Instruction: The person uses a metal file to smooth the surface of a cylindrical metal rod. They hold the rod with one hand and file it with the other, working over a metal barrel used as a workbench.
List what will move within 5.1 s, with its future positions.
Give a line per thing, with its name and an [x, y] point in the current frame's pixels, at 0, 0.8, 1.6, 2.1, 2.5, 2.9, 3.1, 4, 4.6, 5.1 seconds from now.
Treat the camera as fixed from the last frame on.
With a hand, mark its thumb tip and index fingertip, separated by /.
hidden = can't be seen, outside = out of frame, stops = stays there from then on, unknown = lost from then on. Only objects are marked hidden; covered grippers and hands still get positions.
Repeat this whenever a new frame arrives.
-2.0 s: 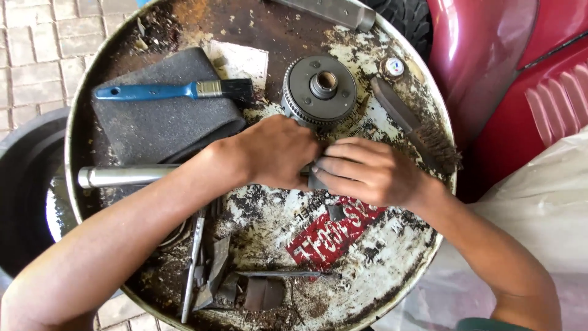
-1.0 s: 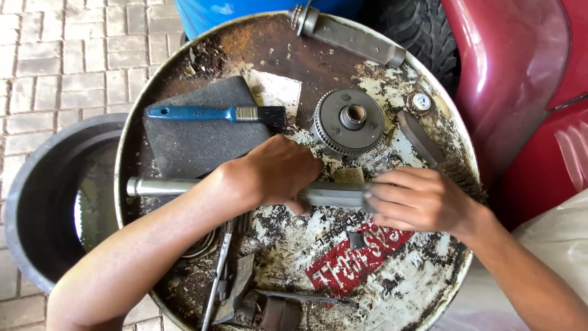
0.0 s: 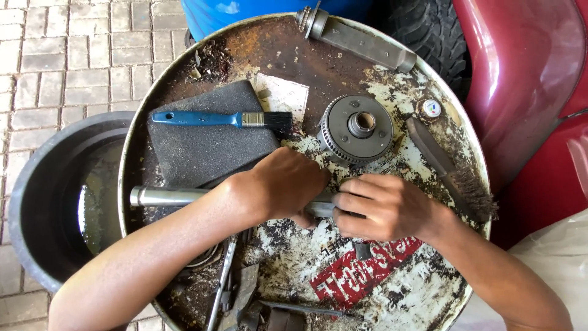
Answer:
long silver metal rod: [296, 203] [287, 203] [281, 205] stops
folded piece of grey sandpaper: hidden [364, 196] [360, 200] [355, 198] [356, 198] [355, 205] [355, 205] [356, 203] [389, 181] [373, 196]
right hand: [337, 228]/[338, 218] [352, 200]/[346, 195] [343, 202]/[341, 207] [350, 202]/[343, 199] [349, 204]/[343, 200] [343, 208]/[342, 207] [344, 209]/[344, 208] [344, 206]/[339, 202] [376, 185]/[369, 184] [367, 199]/[369, 203]

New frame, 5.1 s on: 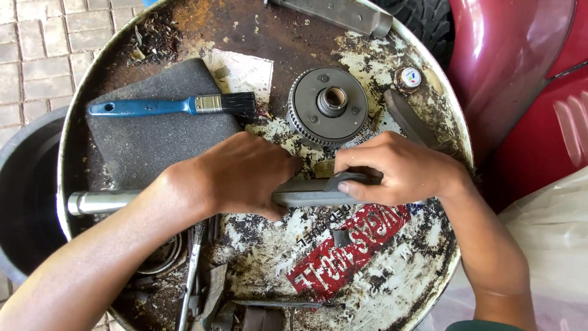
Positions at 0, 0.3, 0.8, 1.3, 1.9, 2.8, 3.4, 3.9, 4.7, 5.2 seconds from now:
folded piece of grey sandpaper: [349, 180] [351, 181] [316, 190] [309, 186] [346, 186] [347, 154] [388, 196] [308, 195] [286, 201] [330, 194]
right hand: [343, 184]/[346, 188] [345, 185]/[352, 189] [313, 197]/[321, 194] [305, 195]/[324, 191] [342, 200]/[332, 175] [346, 162]/[334, 135] [378, 207]/[378, 194] [327, 207]/[310, 204] [292, 218]/[294, 208] [311, 207]/[312, 204]

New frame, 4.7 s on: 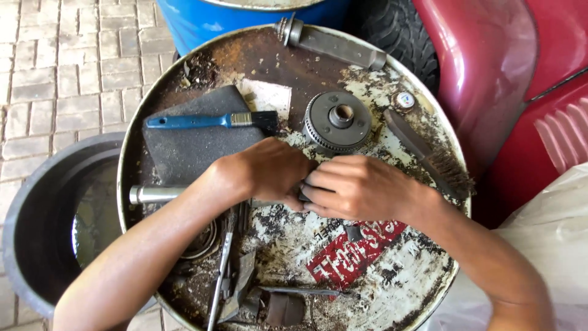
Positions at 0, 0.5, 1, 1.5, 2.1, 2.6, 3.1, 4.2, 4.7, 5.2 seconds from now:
folded piece of grey sandpaper: [304, 193] [342, 184] [338, 184] [346, 183] [350, 183] [353, 176] [325, 176] [354, 184] [344, 183] [321, 184]
left hand: [305, 210]/[297, 190] [308, 211]/[296, 188] [304, 214]/[292, 189] [299, 213]/[290, 180] [303, 211]/[287, 190] [305, 219]/[286, 190] stops
right hand: [310, 207]/[311, 199] [326, 196]/[327, 194] [335, 197]/[322, 185] [341, 196]/[327, 174] [346, 196]/[335, 179] [350, 189]/[335, 164] [325, 196]/[314, 177] [346, 199]/[324, 175] [334, 194]/[319, 164] [322, 198]/[311, 172]

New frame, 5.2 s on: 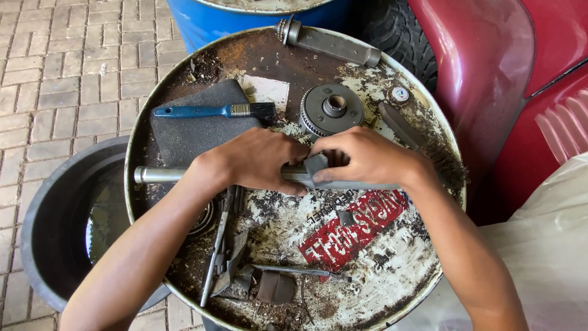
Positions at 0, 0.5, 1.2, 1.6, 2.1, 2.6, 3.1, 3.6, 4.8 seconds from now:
folded piece of grey sandpaper: [317, 167] [321, 166] [346, 166] [350, 163] [346, 164] [349, 161] [348, 161] [353, 165] [367, 170]
right hand: [317, 179]/[307, 158] [314, 176]/[306, 156] [336, 180]/[318, 164] [337, 172]/[321, 155] [338, 171]/[322, 155] [337, 168]/[325, 156] [347, 172]/[323, 154] [350, 170]/[333, 164] [356, 181]/[345, 176]

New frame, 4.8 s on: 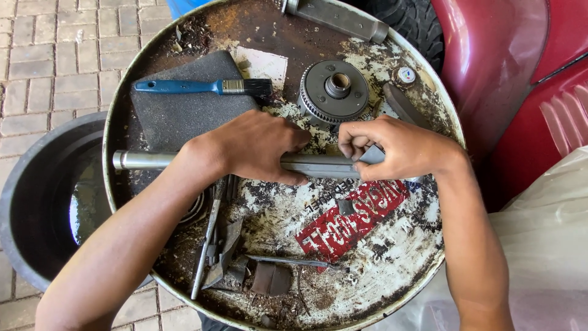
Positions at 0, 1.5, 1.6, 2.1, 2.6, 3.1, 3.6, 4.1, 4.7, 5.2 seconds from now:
folded piece of grey sandpaper: [370, 157] [371, 150] [374, 150] [367, 149] [366, 151] [368, 155] [364, 155] [366, 157] [366, 150] [353, 153]
right hand: [358, 168]/[346, 162] [361, 162]/[355, 158] [363, 158]/[341, 148] [360, 159]/[338, 146] [356, 160]/[341, 152] [359, 163]/[347, 158] [354, 164]/[344, 163] [357, 164]/[350, 166] [361, 160]/[346, 139] [351, 166]/[348, 155]

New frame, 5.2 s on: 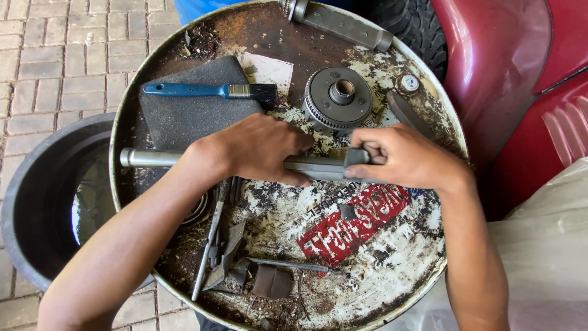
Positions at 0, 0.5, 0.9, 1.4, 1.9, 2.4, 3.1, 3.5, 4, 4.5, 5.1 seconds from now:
folded piece of grey sandpaper: [356, 160] [351, 158] [345, 163] [361, 164] [324, 162] [322, 159] [358, 159] [358, 158] [344, 160] [347, 163] [359, 158]
right hand: [353, 172]/[350, 162] [351, 170]/[343, 161] [341, 179]/[330, 157] [357, 179]/[348, 161] [325, 176]/[339, 174] [327, 175]/[341, 172] [358, 170]/[348, 156] [342, 171]/[337, 160] [342, 176]/[338, 162] [344, 178]/[338, 161] [363, 169]/[347, 151]

